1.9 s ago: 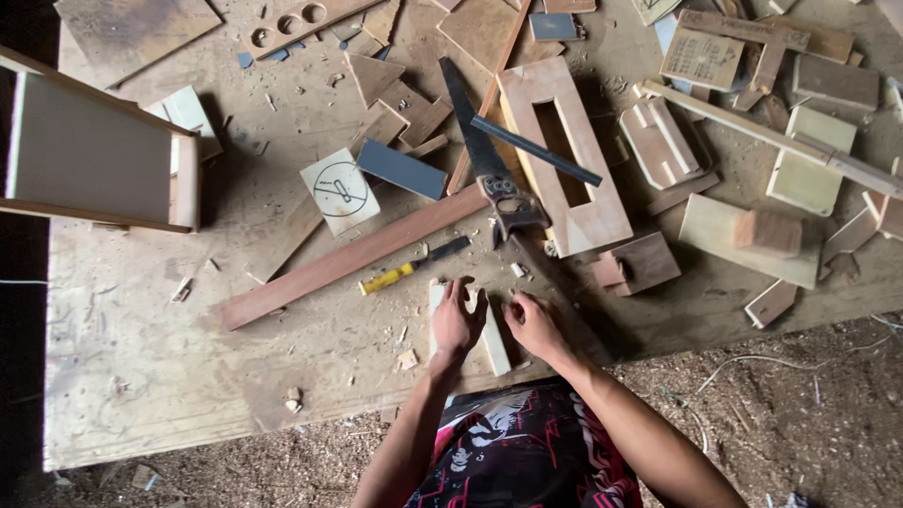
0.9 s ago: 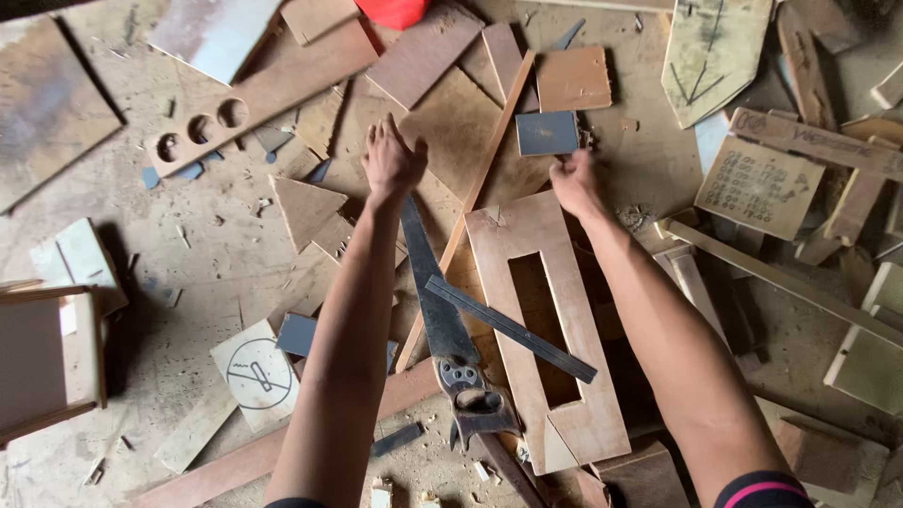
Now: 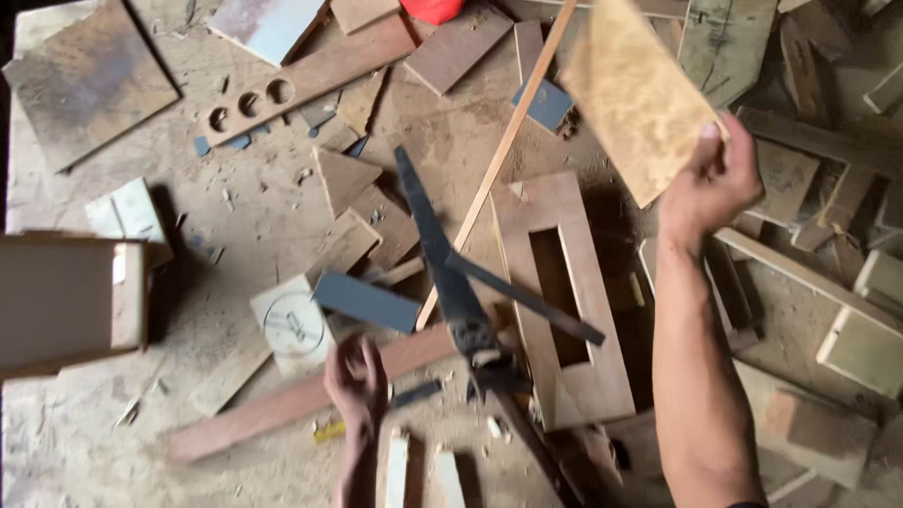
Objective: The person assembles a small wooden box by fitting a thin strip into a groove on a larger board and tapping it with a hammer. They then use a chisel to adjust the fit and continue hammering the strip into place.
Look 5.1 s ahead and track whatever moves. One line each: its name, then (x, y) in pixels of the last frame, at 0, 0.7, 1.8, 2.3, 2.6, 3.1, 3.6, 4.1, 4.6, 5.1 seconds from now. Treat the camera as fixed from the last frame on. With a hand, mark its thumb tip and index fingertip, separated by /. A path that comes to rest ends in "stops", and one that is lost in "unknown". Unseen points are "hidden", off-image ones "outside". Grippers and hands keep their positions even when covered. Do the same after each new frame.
brown rectangular plywood board: (638, 96) (439, 408) (410, 473) (384, 474) (379, 471) (380, 451) stops
short pale wooden strip: (449, 480) (449, 480) (449, 480) (449, 480) (449, 480) (460, 469) (518, 437) (543, 414) (558, 430) (558, 430)
left hand: (365, 340)/(359, 332) (369, 495)/(361, 491) outside outside outside outside outside outside outside outside
right hand: (706, 123)/(717, 104) (526, 447)/(520, 433) outside outside/(431, 506) outside outside (516, 495)/(536, 486) (532, 394)/(536, 397) (529, 363)/(527, 361) (538, 359)/(541, 362)

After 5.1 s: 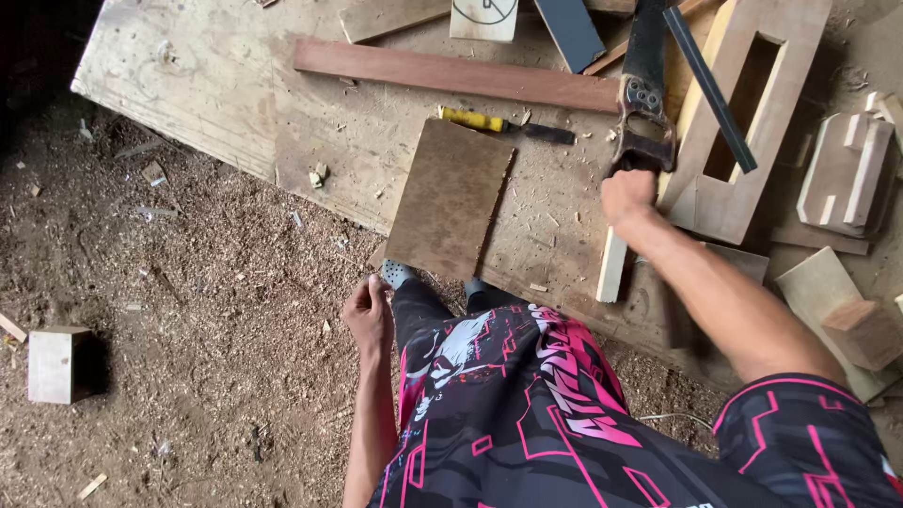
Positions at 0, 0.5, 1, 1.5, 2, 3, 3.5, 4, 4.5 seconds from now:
brown rectangular plywood board: (450, 199) (450, 199) (450, 199) (450, 199) (445, 205) (443, 202) (442, 207) (436, 207) (432, 206)
claw hammer with wooden handle: (632, 158) (632, 158) (632, 158) (632, 158) (632, 158) (632, 158) (632, 158) (632, 158) (643, 245)
left hand: (372, 280)/(388, 289) (367, 281)/(383, 291) (433, 274)/(432, 257) (389, 272)/(385, 265) (384, 240)/(383, 232) (380, 205)/(378, 196) (385, 189)/(384, 181) (384, 184)/(384, 174) (381, 182)/(381, 176)
right hand: (619, 195)/(618, 202) (611, 197)/(607, 188) (453, 277)/(449, 265) (438, 262)/(447, 244) (474, 211)/(492, 216) (480, 206)/(482, 205) (476, 210)/(480, 207) (474, 217)/(477, 215) (602, 234)/(630, 215)

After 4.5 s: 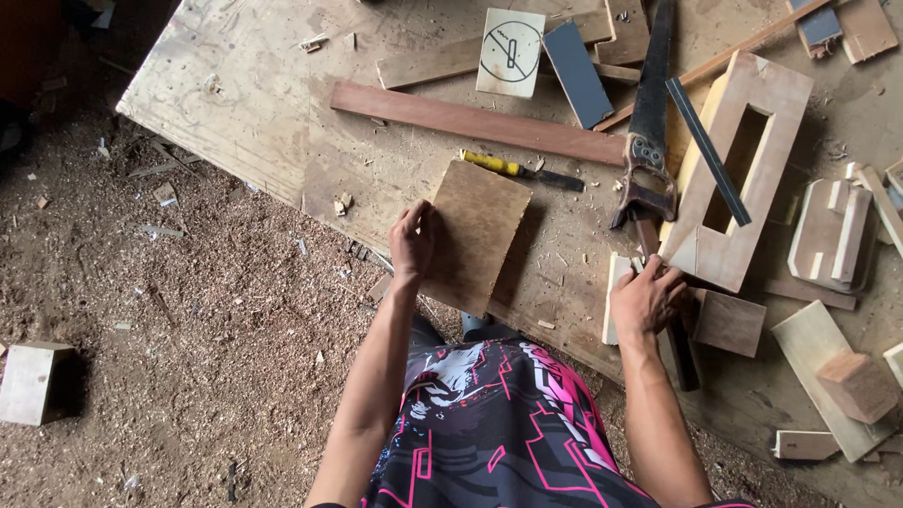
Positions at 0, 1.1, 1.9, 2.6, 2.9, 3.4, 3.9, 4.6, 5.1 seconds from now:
claw hammer with wooden handle: (660, 289) (504, 242) (486, 239) (482, 237) (500, 241) (517, 243) (514, 241) (494, 227) (491, 230)
left hand: (428, 210)/(429, 204) (433, 224)/(435, 215) (434, 223)/(435, 213) (437, 227)/(438, 214) (426, 228)/(410, 228) (433, 300)/(444, 302) (431, 290)/(446, 292) stops
right hand: (628, 275)/(655, 259) (512, 265)/(519, 267) (492, 260)/(499, 261) (490, 262)/(498, 264) (500, 264)/(506, 271) (519, 267)/(527, 274) (513, 266)/(520, 272) (496, 253)/(506, 253) (493, 256)/(505, 252)

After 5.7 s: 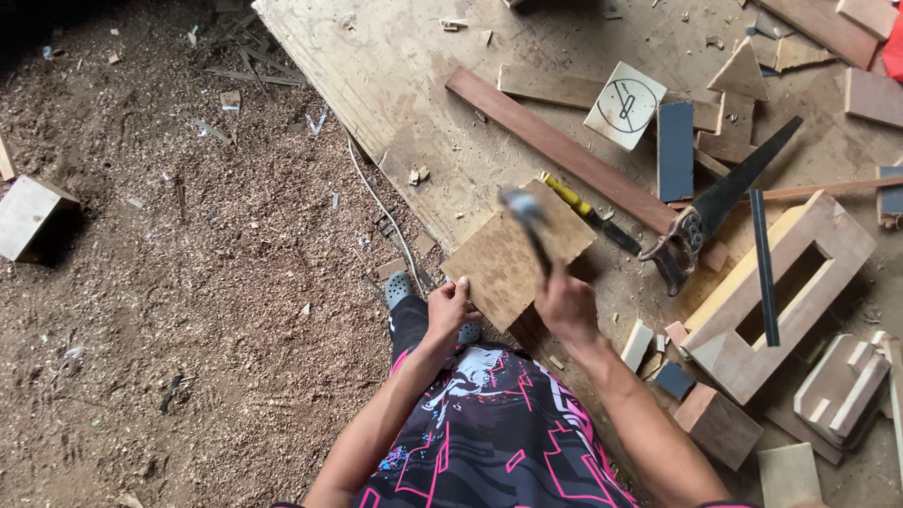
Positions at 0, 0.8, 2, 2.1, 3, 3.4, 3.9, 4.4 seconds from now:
brown rectangular plywood board: (518, 255) (510, 254) (506, 257) (507, 256) (515, 223) (518, 217) (549, 193) (549, 193)
claw hammer with wooden handle: (539, 248) (531, 240) (587, 253) (521, 255) (593, 317) (590, 313) (586, 316) (571, 308)
left hand: (462, 278)/(474, 288) (460, 277)/(469, 288) (453, 279)/(465, 289) (452, 279)/(464, 288) (471, 253)/(463, 264) (470, 254)/(466, 273) (494, 224)/(476, 197) (506, 205)/(500, 176)
right hand: (538, 260)/(552, 256) (532, 260)/(544, 264) (546, 260)/(553, 261) (526, 267)/(539, 270) (576, 323)/(584, 339) (584, 318)/(595, 326) (583, 327)/(601, 325) (556, 340)/(575, 336)

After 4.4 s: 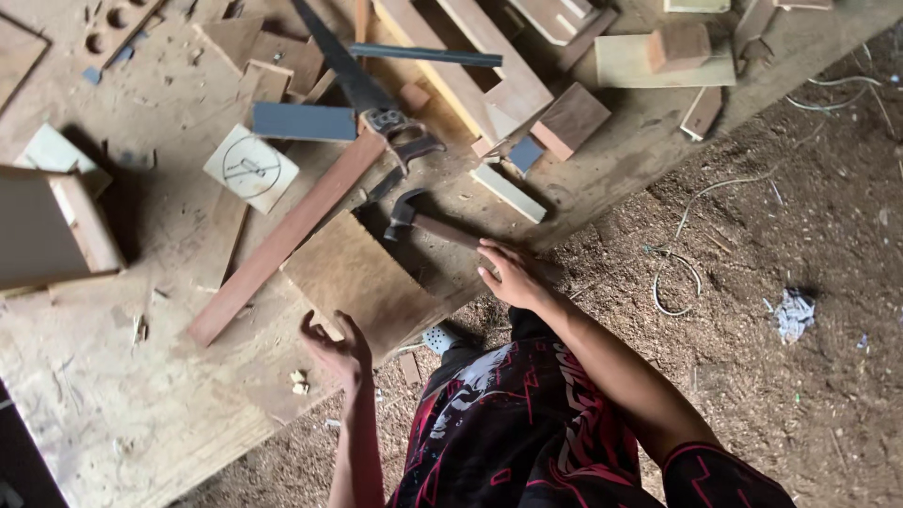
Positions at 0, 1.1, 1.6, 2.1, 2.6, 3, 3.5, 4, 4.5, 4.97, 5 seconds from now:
claw hammer with wooden handle: (459, 237) (369, 275) stops
short pale wooden strip: (508, 193) (469, 203) (457, 200) (489, 173) (643, 91) (701, 55) outside (710, 19) (721, 0) (682, 159) (679, 169)
left hand: (340, 311)/(311, 313) (492, 208)/(449, 215) (479, 204)/(442, 217) (497, 170)/(483, 186) (650, 94)/(631, 86) (711, 51)/(700, 51) outside (718, 18)/(709, 15) outside (693, 151)/(688, 146) (687, 164)/(685, 157)
right hand: (481, 270)/(481, 249) (693, 262)/(685, 247) (733, 164)/(724, 156) (760, 65)/(757, 55) (780, 23)/(781, 40) outside outside outside outside (723, 106)/(716, 109) (721, 117)/(714, 120)

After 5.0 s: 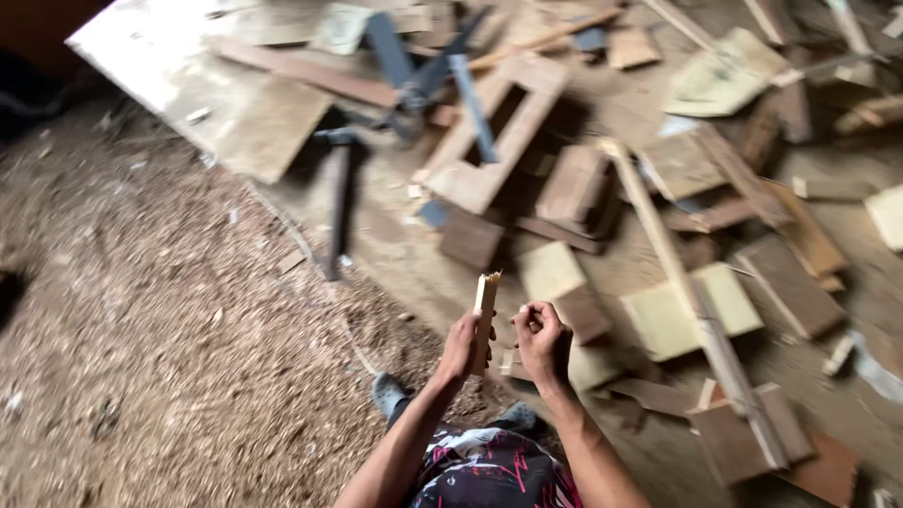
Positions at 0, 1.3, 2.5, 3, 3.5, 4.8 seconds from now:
brown rectangular plywood board: (274, 127) (251, 36) outside outside outside outside
short pale wooden strip: (484, 319) (336, 126) (327, 107) (330, 109) (305, 95) hidden
left hand: (478, 310)/(494, 315) (300, 130)/(306, 143) (258, 112)/(260, 114) stops
right hand: (520, 306)/(520, 307) (333, 130)/(343, 134) (327, 108)/(337, 115) (324, 107)/(335, 118) (301, 91)/(311, 106) (334, 95)/(337, 98)

